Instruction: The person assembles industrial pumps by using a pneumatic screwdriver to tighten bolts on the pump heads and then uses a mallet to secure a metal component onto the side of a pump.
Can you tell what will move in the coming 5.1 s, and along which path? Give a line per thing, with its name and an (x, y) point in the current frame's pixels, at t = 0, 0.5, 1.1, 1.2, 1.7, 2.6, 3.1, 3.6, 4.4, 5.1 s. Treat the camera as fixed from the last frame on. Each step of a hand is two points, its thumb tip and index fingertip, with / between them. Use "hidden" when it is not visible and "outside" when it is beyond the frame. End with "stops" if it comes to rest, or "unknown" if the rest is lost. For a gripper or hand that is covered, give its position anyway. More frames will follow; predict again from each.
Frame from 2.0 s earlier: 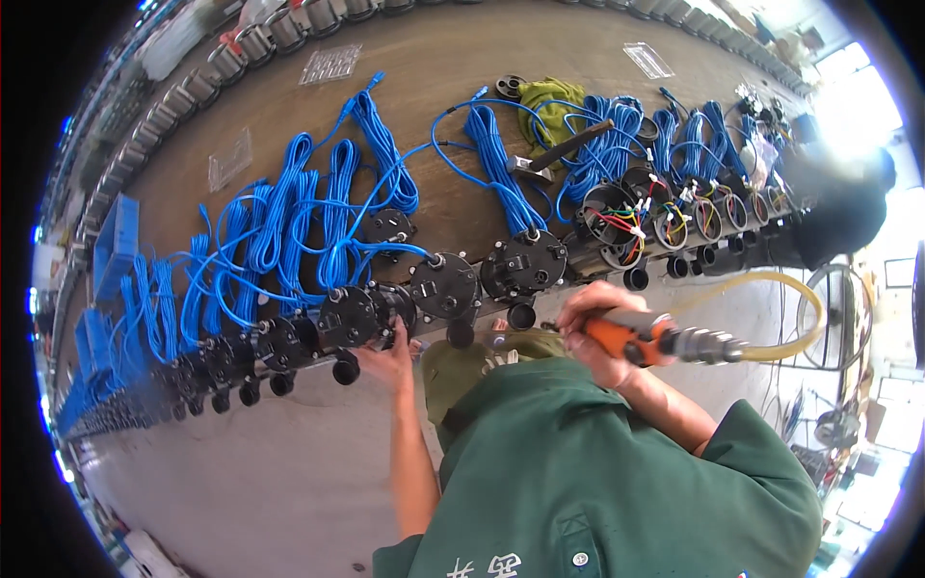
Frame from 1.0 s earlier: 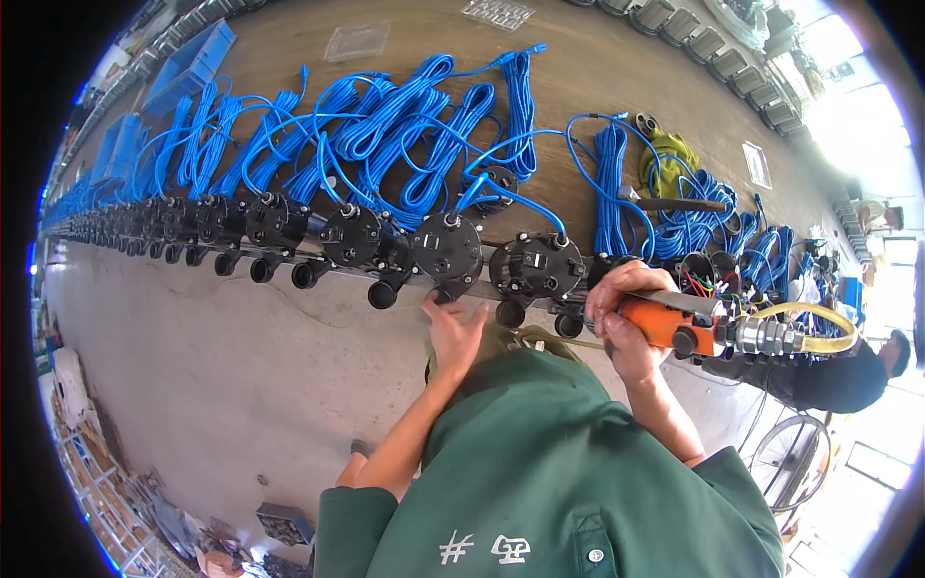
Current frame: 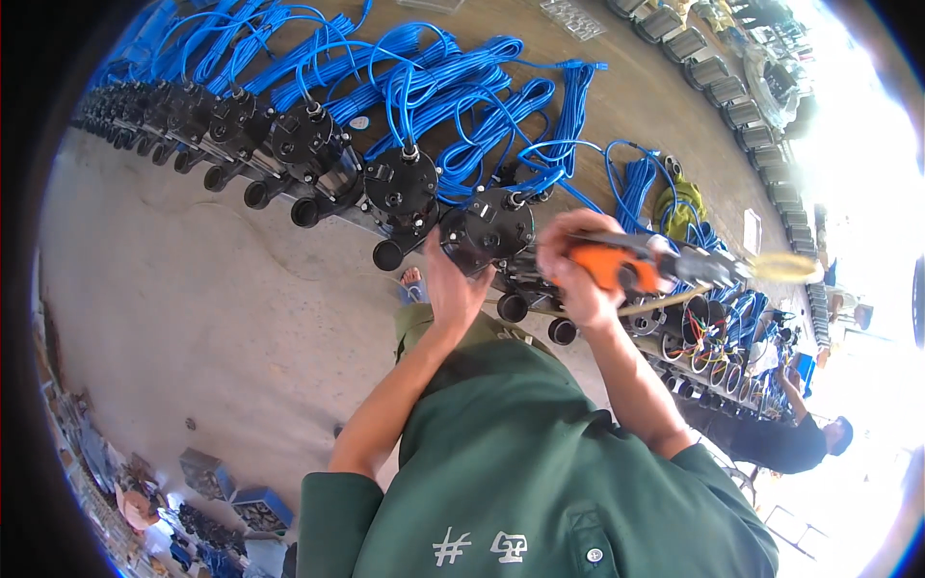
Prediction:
orange pneumatic screwdriver: (622, 264) (634, 296) (671, 267) (670, 259) (662, 211) (671, 327) (646, 273) (721, 330) (680, 306) (747, 353)
black pump with blue cable: (486, 231) (492, 228) (568, 270) (566, 269) (486, 231) (486, 231) (545, 262) (576, 275) stops
black pump with blue cable: (526, 272) (526, 272) (546, 274) (550, 275) (569, 278) (578, 273) (619, 345) (619, 315) (601, 315) (662, 328)
left hand: (484, 262)/(445, 230) (515, 286)/(515, 281) (536, 284)/(544, 246) (532, 281)/(541, 245) (525, 279)/(547, 245) (554, 308)/(523, 249) (544, 284)/(507, 251) (550, 311)/(541, 297) (556, 302)/(556, 298) (570, 320)/(571, 312)
right hand: (564, 264)/(560, 237) (581, 285)/(584, 264) (636, 250)/(644, 235) (636, 247)/(643, 229) (616, 211)/(620, 186) (626, 313)/(633, 297) (609, 292)/(606, 282) (681, 330)/(683, 314) (637, 312)/(641, 295) (717, 336)/(726, 322)

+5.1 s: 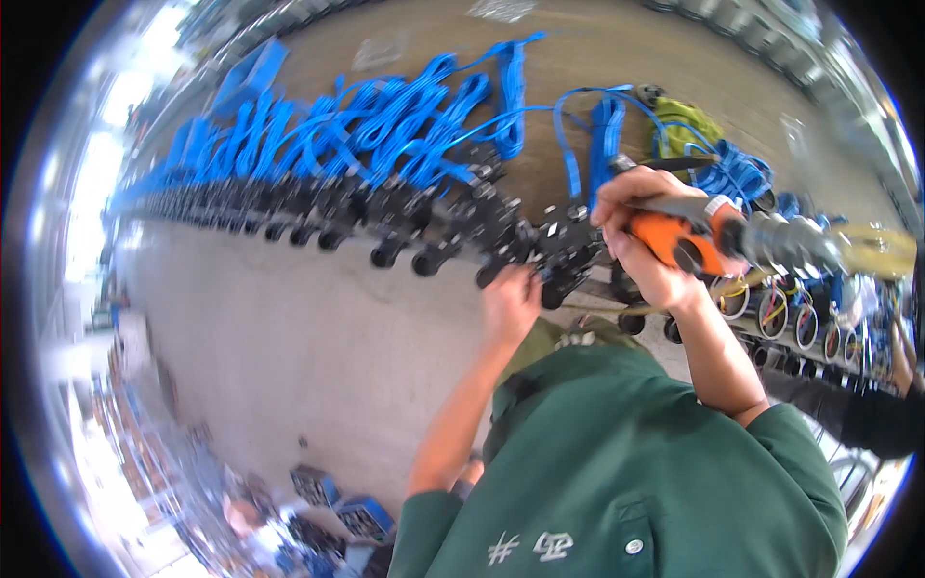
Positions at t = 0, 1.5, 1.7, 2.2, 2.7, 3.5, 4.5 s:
orange pneumatic screwdriver: (687, 238) (665, 236) (676, 247) (658, 190) (586, 212) (540, 181) (724, 248)
black pump with blue cable: (565, 246) (578, 260) (586, 227) (586, 227) hidden hidden (605, 235)
left hand: (532, 276)/(530, 268) (582, 236)/(594, 243) (564, 156)/(569, 152) (557, 241)/(557, 241) (551, 243)/(548, 237) (541, 216)/(540, 213) (595, 276)/(602, 271)
right hand: (614, 225)/(596, 197) (626, 204)/(639, 192) (634, 213)/(648, 198) (601, 183)/(624, 164) (551, 184)/(557, 171) (523, 183)/(537, 150) (674, 266)/(668, 218)

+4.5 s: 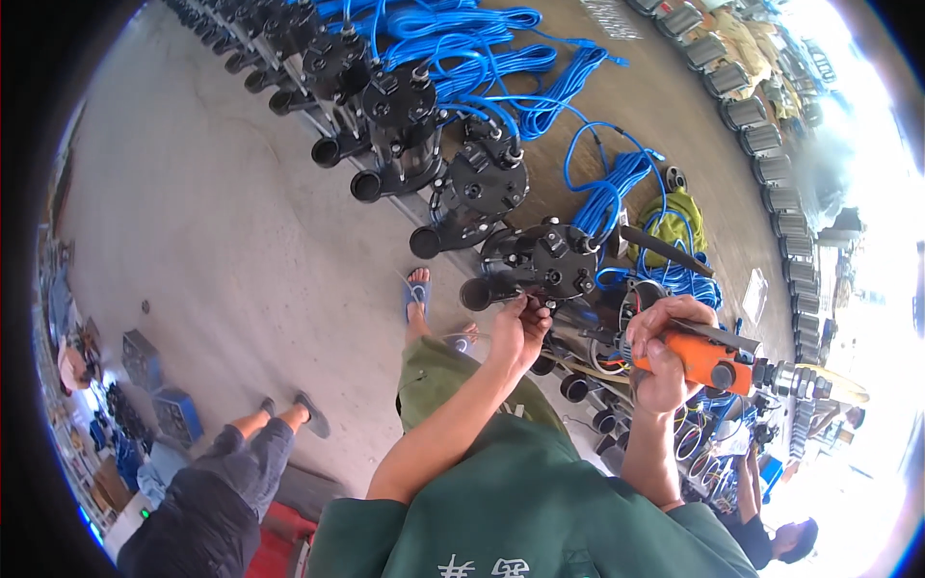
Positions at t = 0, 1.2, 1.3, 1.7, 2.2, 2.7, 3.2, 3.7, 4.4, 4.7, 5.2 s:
orange pneumatic screwdriver: (708, 358) (630, 265) (629, 251) (607, 222) (633, 218) (616, 216) (589, 220) (608, 264) (657, 219) (664, 219) (629, 278)
black pump with blue cable: (551, 262) (522, 250) (519, 246) (518, 246) (524, 245) (512, 244) (516, 246) (521, 264) (553, 266) (555, 267) (543, 268)
left hand: (519, 293)/(530, 293) (526, 285)/(494, 226) (523, 286)/(493, 226) (517, 289)/(494, 233) (519, 286)/(497, 236) (517, 283)/(493, 245) (519, 286)/(493, 248) (527, 295)/(503, 231) (536, 300)/(519, 224) (537, 302)/(531, 226) (533, 299)/(528, 228)
right hand: (651, 345)/(672, 301) (642, 274)/(653, 251) (643, 262)/(654, 240) (628, 240)/(634, 231) (657, 235)/(669, 216) (661, 245)/(676, 218) (621, 244)/(621, 232) (563, 260)/(568, 230) (590, 183)/(592, 157) (591, 181)/(596, 152) (544, 245)/(548, 210)

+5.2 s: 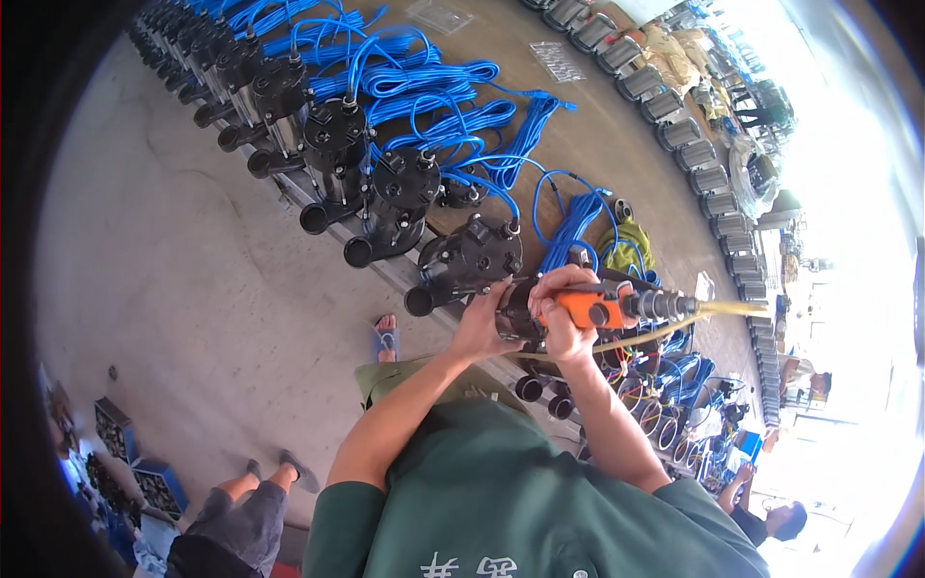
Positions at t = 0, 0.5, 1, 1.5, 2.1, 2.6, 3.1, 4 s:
orange pneumatic screwdriver: (596, 308) (610, 347) (672, 353) (534, 182) stops
black pump with blue cable: (522, 311) (530, 308) (517, 305) (467, 309) hidden hidden hidden hidden
green cloth: (626, 250) (626, 250) (626, 250) (626, 250) (626, 250) (626, 250) (626, 250) (666, 245)
left hand: (519, 340)/(508, 279) (513, 336)/(498, 275) (505, 338)/(481, 279) (480, 341)/(469, 307) (683, 289)/(681, 282) (604, 206)/(610, 203) (642, 207)/(633, 196) (677, 219)/(675, 213)
right hand: (541, 301)/(543, 274) (574, 339)/(580, 321) (689, 319)/(704, 285) (655, 122)/(639, 113) (760, 476)/(769, 429) (660, 546)/(684, 517) (649, 543)/(657, 516) (698, 446)/(693, 421)

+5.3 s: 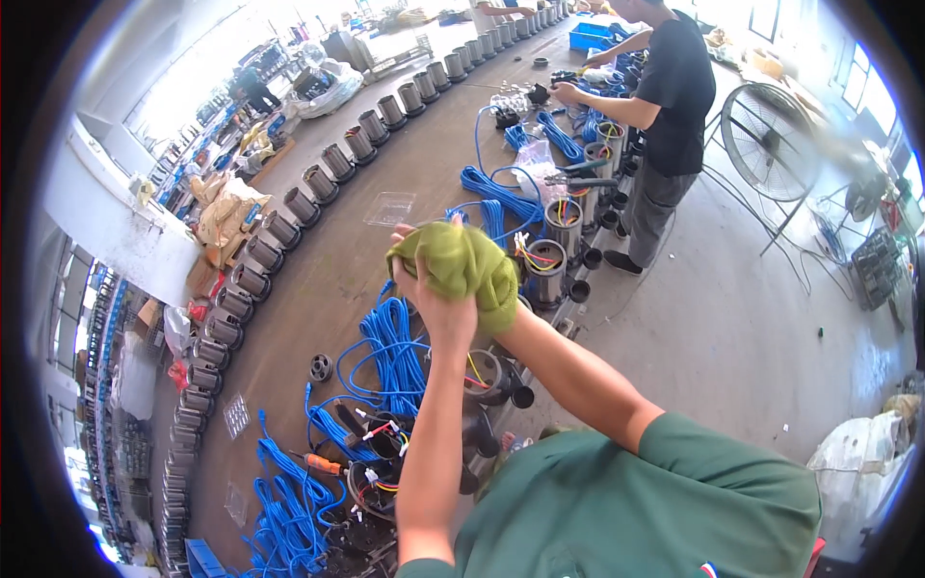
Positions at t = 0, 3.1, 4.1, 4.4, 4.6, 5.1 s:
green cloth: (462, 270) (276, 406) stops
black pump head cap with wires: (383, 443) (383, 443) (419, 392) (348, 452) (357, 468) (353, 460)
left hand: (436, 257)/(417, 238) (358, 487)/(362, 468) (362, 461)/(357, 459) (354, 461)/(334, 452) (384, 474)/(372, 466) (390, 474)/(397, 452)
right hand: (469, 233)/(425, 233) (286, 459)/(239, 430) (425, 369)/(411, 370) (337, 430)/(369, 442) (328, 444)/(359, 463) (339, 434)/(330, 437)

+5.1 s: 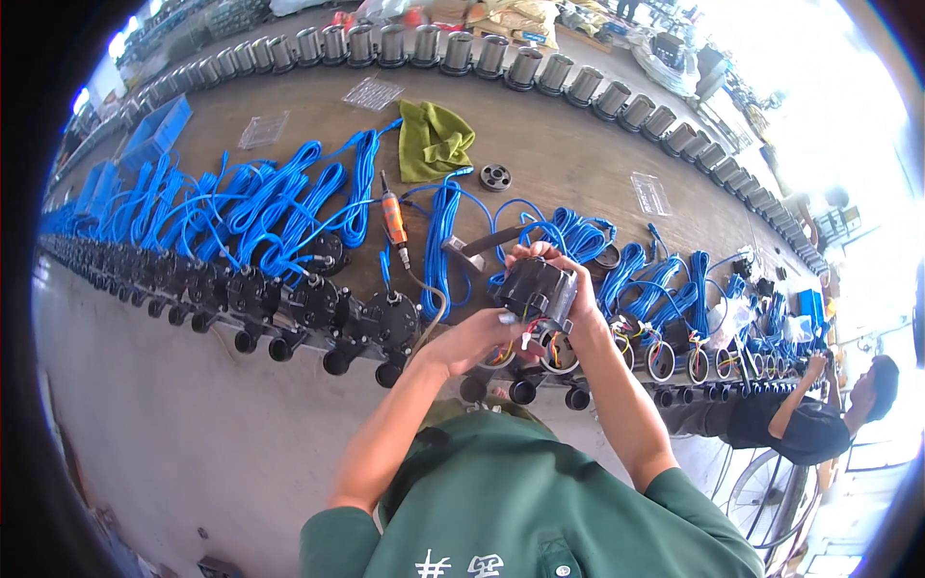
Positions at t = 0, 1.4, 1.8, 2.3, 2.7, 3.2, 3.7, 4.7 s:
black pump head cap with wires: (538, 290) (517, 321) (511, 325) (506, 335) (485, 345) stops
metal hammer with dark handle: (474, 249) (474, 249) (474, 249) (474, 249) (474, 249) (469, 251) (516, 202) (591, 366)
left hand: (525, 334)/(535, 326) (512, 359)/(493, 335) (508, 364)/(485, 340) (489, 360)/(478, 329) (463, 362)/(454, 331) (498, 349)/(484, 316) (486, 345)/(477, 314) (486, 350)/(481, 319)
right hand: (548, 261)/(537, 250) (539, 269)/(525, 282) (539, 272)/(524, 288) (535, 285)/(521, 297) (493, 313)/(490, 310) (483, 244)/(484, 236) (534, 229)/(552, 237) (570, 373)/(574, 355)

